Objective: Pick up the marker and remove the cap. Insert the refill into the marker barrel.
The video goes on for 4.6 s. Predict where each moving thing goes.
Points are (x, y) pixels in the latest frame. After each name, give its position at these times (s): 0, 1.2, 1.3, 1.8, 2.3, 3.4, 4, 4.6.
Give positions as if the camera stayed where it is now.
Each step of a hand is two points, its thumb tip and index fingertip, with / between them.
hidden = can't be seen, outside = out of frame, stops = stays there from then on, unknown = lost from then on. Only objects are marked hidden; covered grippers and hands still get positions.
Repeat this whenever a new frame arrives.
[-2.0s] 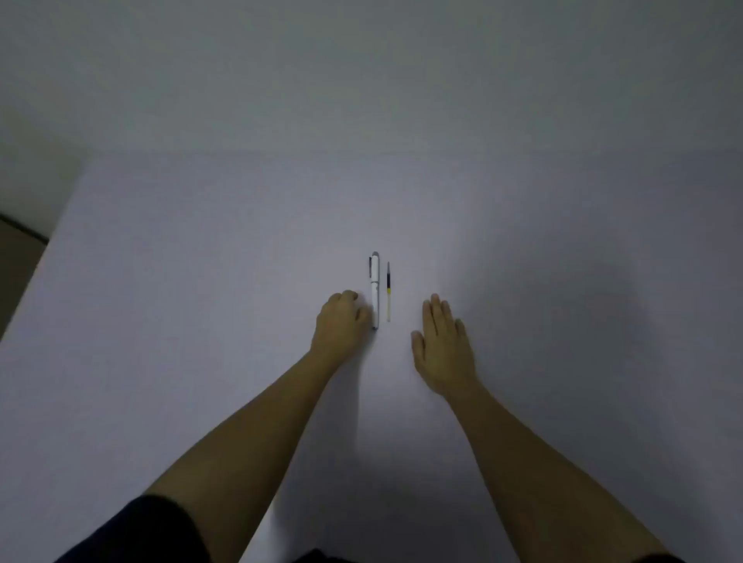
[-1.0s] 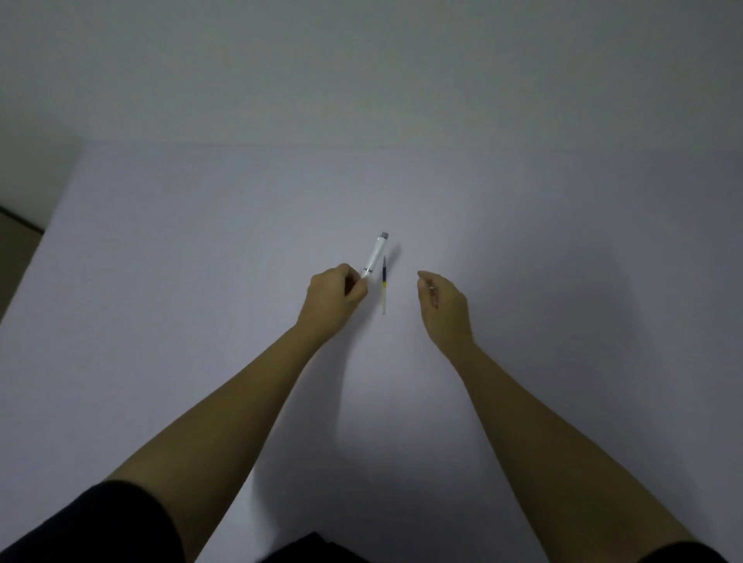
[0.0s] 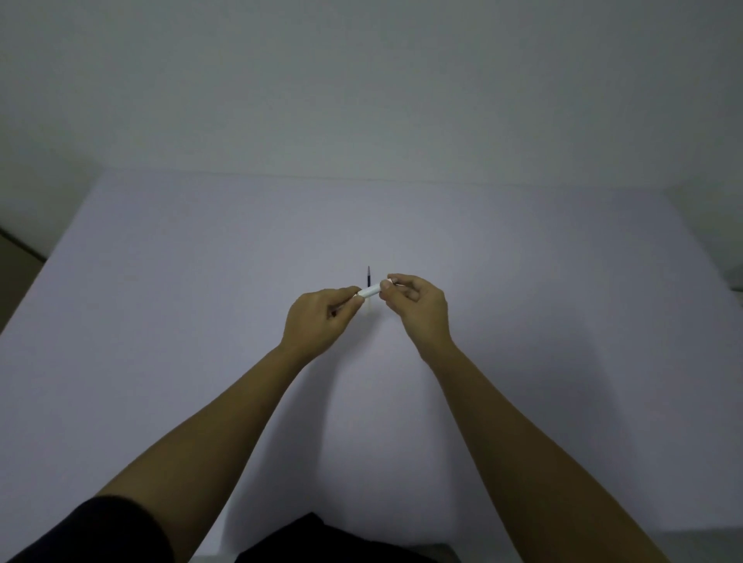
white marker barrel: (347, 300) (334, 301) (334, 301) (334, 282) (351, 284) (356, 293) (353, 297) (349, 295)
white marker cap with clip: (374, 289) (391, 317) stops
silver marker tip section: hidden (348, 291) (348, 291) (359, 272) (369, 280) (381, 289) (377, 292) (372, 288)
left hand: (358, 296)/(363, 289) (339, 296)/(335, 288) (338, 297)/(334, 289) (337, 281)/(335, 292) (346, 279)/(345, 301) (353, 297)/(348, 297) (350, 303)/(346, 300) (347, 300)/(343, 297)
right hand: (385, 282)/(388, 279) (394, 305)/(397, 302) (394, 305)/(398, 301) (377, 246)/(371, 247) (372, 280)/(368, 281) (376, 292)/(377, 287) (376, 293)/(374, 294) (371, 281)/(374, 289)

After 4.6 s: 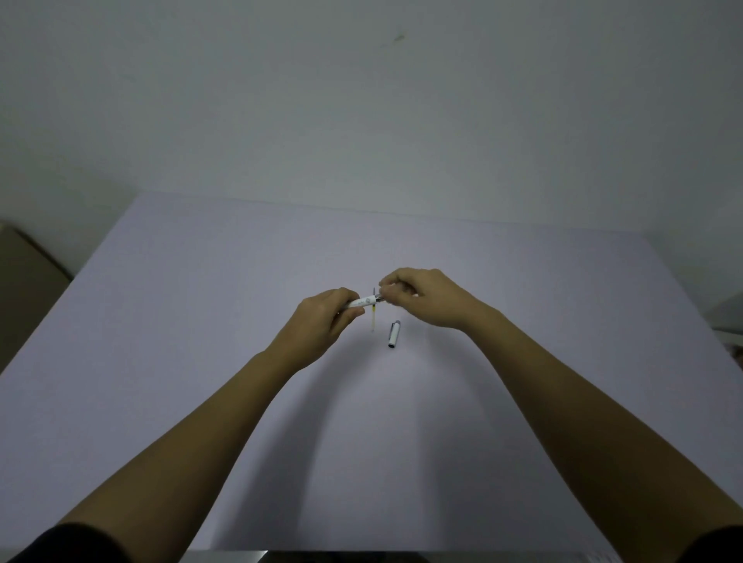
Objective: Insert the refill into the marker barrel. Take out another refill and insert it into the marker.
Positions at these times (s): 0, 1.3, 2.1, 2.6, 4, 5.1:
white marker barrel: (360, 303) (359, 293) (339, 305) (346, 297) (343, 274) (327, 270)
silver marker tip section: (381, 297) (383, 284) (398, 320) (400, 336) stops
white refill with black tip: hidden hidden (354, 281) (363, 273) (383, 299) hidden
left hand: (358, 307)/(355, 305) (359, 296)/(358, 294) (336, 311)/(343, 315) (345, 297)/(350, 302) (342, 276)/(345, 278) (326, 273)/(328, 275)
right hand: (381, 291)/(382, 299) (381, 276)/(382, 275) (396, 319)/(402, 318) (398, 332)/(406, 333) (382, 293)/(389, 293) (372, 295)/(374, 295)

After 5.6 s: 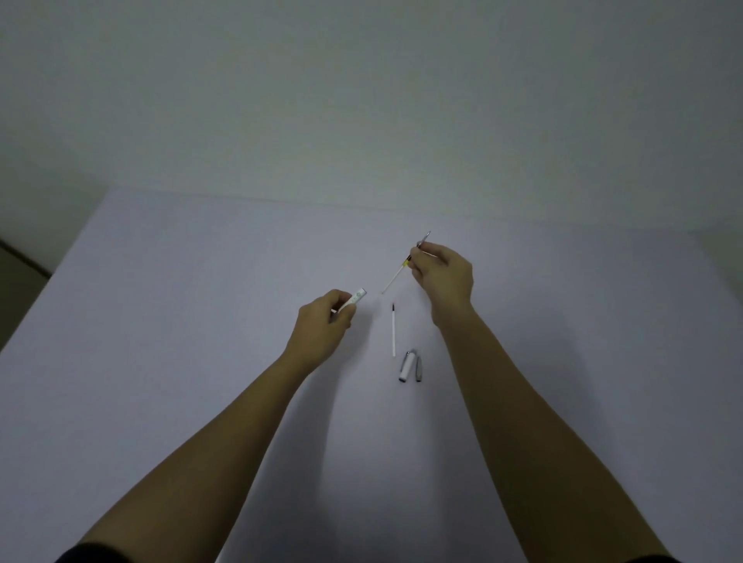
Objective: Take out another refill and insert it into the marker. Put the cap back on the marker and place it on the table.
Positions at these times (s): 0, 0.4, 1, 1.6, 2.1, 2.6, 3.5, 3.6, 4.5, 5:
white marker barrel: (352, 301) (375, 305) (380, 297) (365, 302) (366, 313) (372, 316) (380, 333) (381, 334) (377, 333) (379, 341)
silver marker tip section: (418, 368) (418, 368) (418, 368) (420, 370) (427, 323) (439, 291) (407, 334) (407, 335) (404, 333) (406, 341)
clear refill with black and yellow bands: (406, 263) (423, 268) (401, 290) (390, 286) (391, 299) (402, 310) hidden hidden hidden hidden
left hand: (350, 303)/(355, 305) (371, 309)/(375, 307) (376, 301)/(383, 297) (364, 305)/(368, 302) (364, 317)/(368, 315) (366, 319)/(374, 318) (375, 336)/(383, 326) (376, 337)/(383, 328) (368, 333)/(376, 329) (370, 341)/(381, 336)
right hand: (413, 249)/(416, 245) (429, 254)/(432, 248) (411, 275)/(409, 274) (421, 357)/(428, 354) (421, 327)/(421, 323) (436, 290)/(436, 288) (405, 316)/(410, 331) (404, 315)/(413, 321) (409, 317)/(408, 324) (410, 331)/(410, 338)

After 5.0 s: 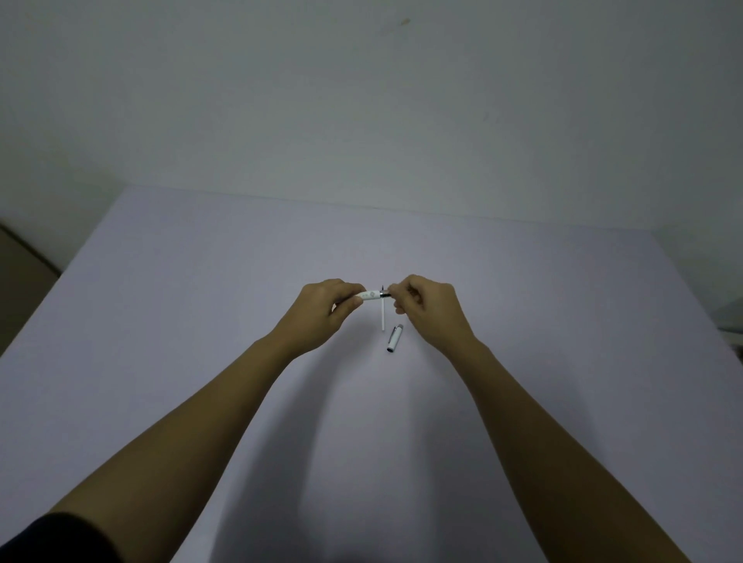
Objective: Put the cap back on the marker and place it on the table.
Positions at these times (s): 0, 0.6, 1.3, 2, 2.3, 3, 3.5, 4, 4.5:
white marker barrel: (366, 296) (369, 300) (367, 297) (370, 286) (368, 286) (344, 291) (347, 302) (353, 299) (361, 300)
white marker cap with clip: (395, 338) (395, 338) (395, 338) (395, 338) (395, 338) (392, 339) (404, 318) (407, 285) (385, 292)
silver marker tip section: (388, 294) (392, 300) (394, 294) (396, 281) (394, 281) (369, 277) (371, 290) (378, 288) hidden
left hand: (358, 294)/(367, 293) (362, 298)/(370, 298) (359, 296)/(369, 295) (362, 285)/(371, 282) (361, 287)/(370, 284) (338, 292)/(344, 292) (341, 303)/(348, 300) (347, 300)/(354, 298) (353, 300)/(359, 298)
right hand: (392, 288)/(392, 295) (394, 290)/(391, 292) (393, 294)/(394, 294) (397, 283)/(393, 281) (393, 283)/(391, 280) (395, 325)/(403, 328) (409, 305)/(414, 306) (418, 280)/(421, 281) (394, 286)/(390, 285)

